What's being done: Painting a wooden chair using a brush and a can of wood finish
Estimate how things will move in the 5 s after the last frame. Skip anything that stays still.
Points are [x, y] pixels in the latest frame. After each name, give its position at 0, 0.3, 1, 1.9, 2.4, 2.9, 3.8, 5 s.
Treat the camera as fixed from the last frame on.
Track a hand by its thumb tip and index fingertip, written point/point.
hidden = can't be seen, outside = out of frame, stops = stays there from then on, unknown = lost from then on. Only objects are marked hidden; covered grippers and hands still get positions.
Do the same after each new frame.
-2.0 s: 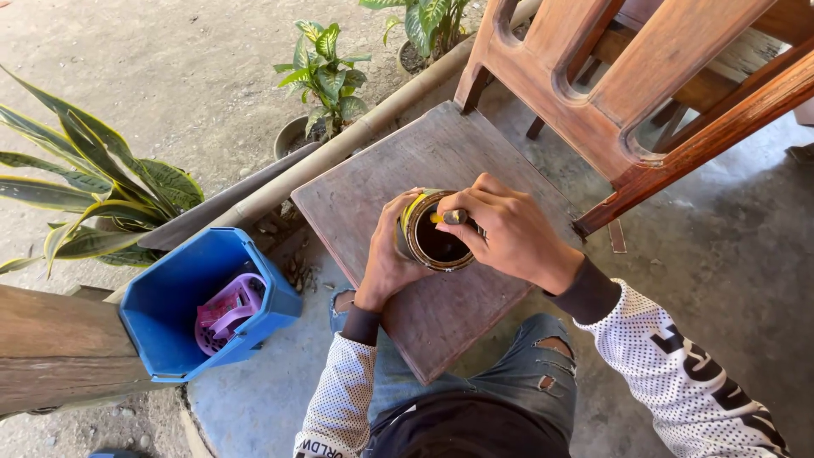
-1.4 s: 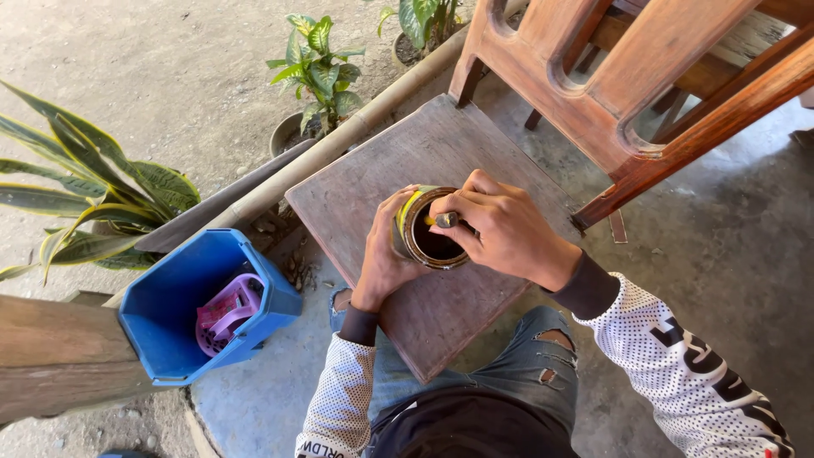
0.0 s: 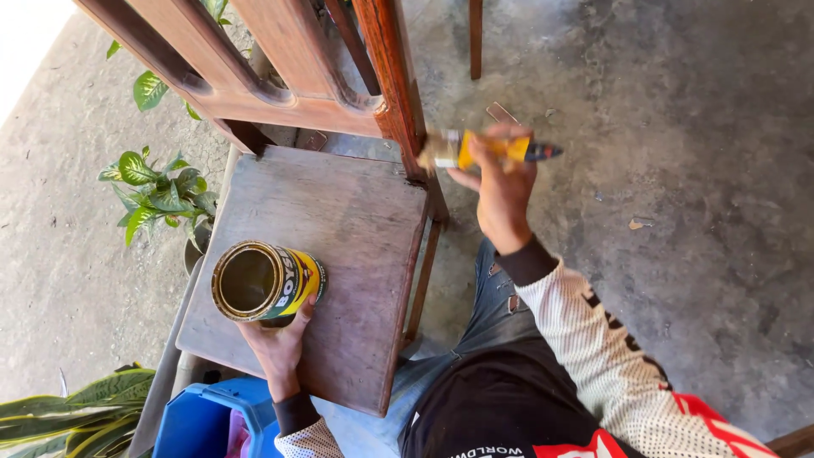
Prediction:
yellow-handled paintbrush: [486, 149] [485, 103] outside outside outside outside outside outside
left hand: [313, 303]/[248, 280] [312, 303]/[246, 279] [309, 299]/[245, 274] [306, 298]/[241, 272] [302, 297]/[234, 271] [295, 300]/[233, 279] [294, 301]/[234, 277] [301, 297]/[246, 278]
right hand: [477, 141]/[493, 134] outside/[523, 25] outside outside outside unknown

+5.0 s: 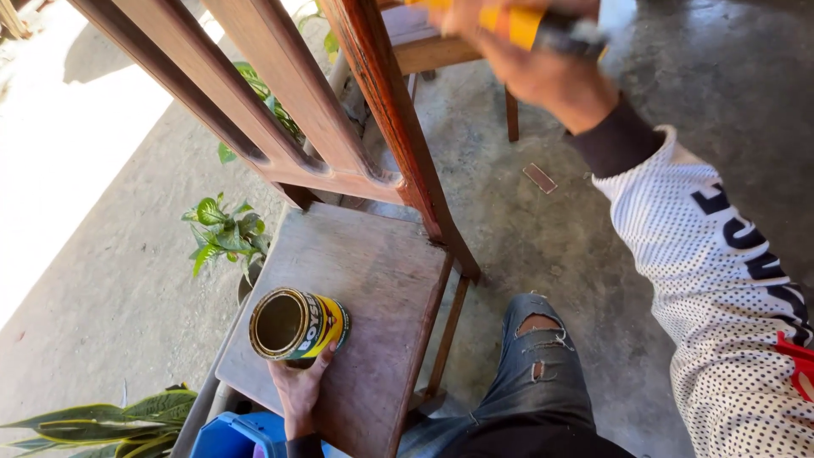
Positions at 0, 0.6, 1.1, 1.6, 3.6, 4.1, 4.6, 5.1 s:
yellow-handled paintbrush: [509, 20] [495, 238] [485, 144] outside [516, 331] [541, 327] [555, 306] [539, 302]
yellow and green can of wood finish: [298, 324] [293, 326] [256, 361] [284, 357] stops
left hand: [333, 348]/[286, 325] [333, 349]/[291, 325] [345, 367]/[248, 351] [344, 414]/[313, 405] outside outside outside [346, 420]/[317, 385]
right hand: [454, 50]/[471, 48] [506, 249]/[496, 247] unknown

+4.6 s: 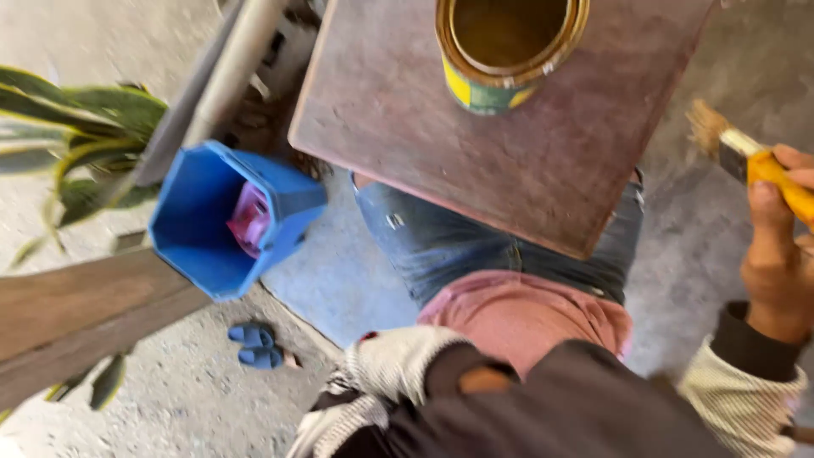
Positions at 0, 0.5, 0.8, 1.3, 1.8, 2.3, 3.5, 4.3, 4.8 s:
yellow-handled paintbrush: [771, 172] outside [718, 33] [458, 83] [454, 79] [458, 77] [656, 35] [724, 116] outside
yellow and green can of wood finish: [505, 45] [505, 45] [465, 44] [453, 94] [446, 94] [438, 92] [450, 74] [514, 93] [514, 93]
wooden chair with slatted back: [534, 19] [534, 19] [534, 19] [534, 19] [534, 19] [534, 19] [534, 19] outside outside
left hand: [354, 388]/[367, 372] [432, 208]/[407, 148] [496, 118]/[425, 15] [488, 128]/[428, 37] [482, 114]/[428, 39] [475, 123]/[416, 41] [470, 162]/[407, 32] [346, 143]/[319, 112] [383, 104]/[341, 61]
right hand: [748, 198]/[771, 190] outside [748, 24]/[749, 16] [453, 91]/[473, 89] [443, 90]/[460, 81] [439, 93]/[451, 85] [720, 37]/[684, 31] [768, 138]/[743, 118] outside

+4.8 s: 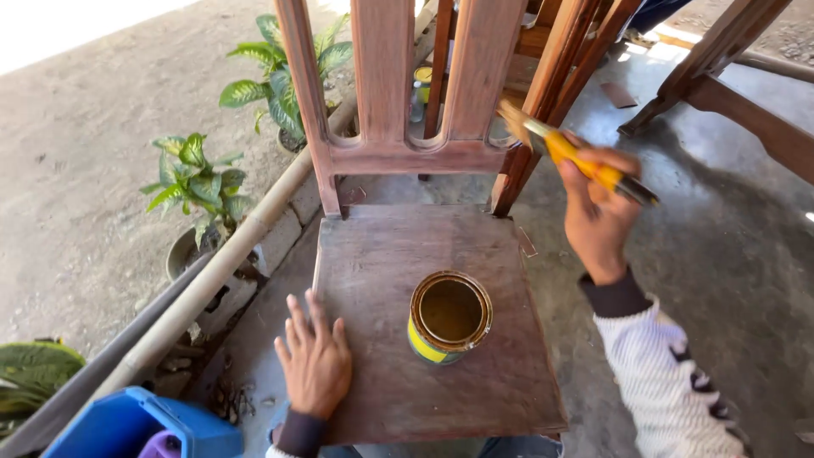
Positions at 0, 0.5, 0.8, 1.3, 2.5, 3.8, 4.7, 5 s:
yellow-handled paintbrush: [570, 153] [565, 36] [525, 152] [505, 151] outside [531, 18] [511, 5] [565, 150]
left hand: [340, 323]/[305, 294] [351, 237]/[316, 223] [350, 227]/[317, 220] [346, 224]/[322, 227] stops
right hand: [573, 166]/[602, 154] [569, 57]/[579, 47] [530, 159]/[527, 159] [520, 155]/[508, 162] outside/[521, 0] [535, 56]/[517, 62] [509, 35]/[507, 18] [539, 149]/[546, 144]

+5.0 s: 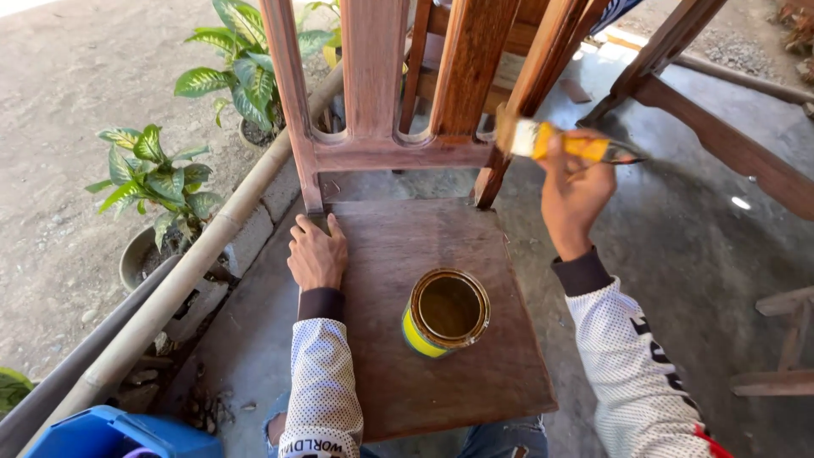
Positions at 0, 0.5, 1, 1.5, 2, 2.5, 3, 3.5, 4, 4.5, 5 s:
yellow-handled paintbrush: [560, 142] [536, 148] [522, 149] [522, 171] [538, 156] [529, 126] [518, 87] [509, 91] [522, 89] [525, 111] [566, 237]
right hand: [534, 141]/[541, 136] [525, 143]/[539, 140] [518, 151]/[522, 154] [515, 172]/[524, 174] [529, 156]/[542, 154] [532, 114]/[550, 107] [506, 91]/[514, 79] [503, 99]/[516, 94] [512, 95]/[527, 102] [516, 116]/[529, 118] [585, 230]/[575, 233]

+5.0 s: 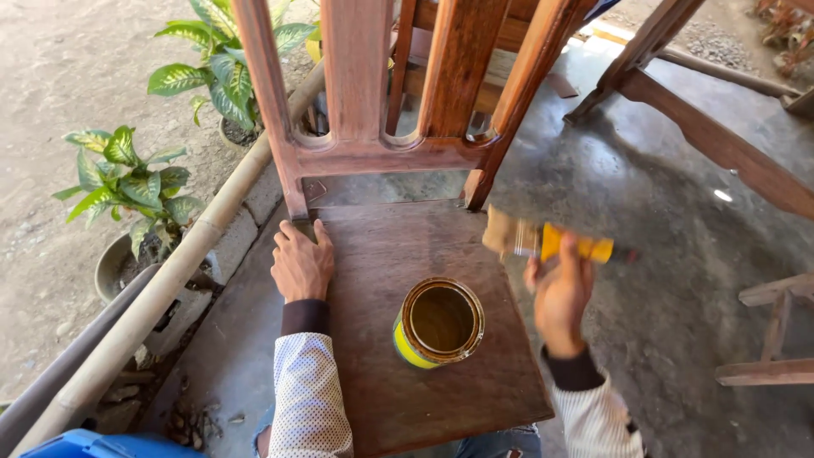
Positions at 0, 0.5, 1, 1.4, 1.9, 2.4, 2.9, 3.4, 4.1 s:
yellow-handled paintbrush: [555, 243] [536, 328] [522, 345] [527, 344] [528, 346] [590, 363] [570, 357] [543, 344] [521, 343]
yellow and green can of wood finish: [438, 323] [438, 323] [438, 323] [438, 323] [438, 323] [438, 323] [438, 323] [435, 336] [430, 339]
left hand: [317, 223]/[290, 229] [317, 222]/[285, 228] [321, 225]/[288, 234] [377, 239]/[367, 253] [407, 240]/[392, 246] [405, 229]/[389, 235] [378, 239]/[415, 246] [415, 390]/[447, 302] [401, 387]/[434, 300]
right hand: [573, 236]/[563, 238] [552, 339]/[534, 323] [535, 343]/[520, 329] [539, 343]/[526, 329] [541, 345]/[530, 331] [606, 369]/[597, 351] [590, 362]/[594, 346] [554, 354]/[553, 333] [537, 349]/[535, 331]

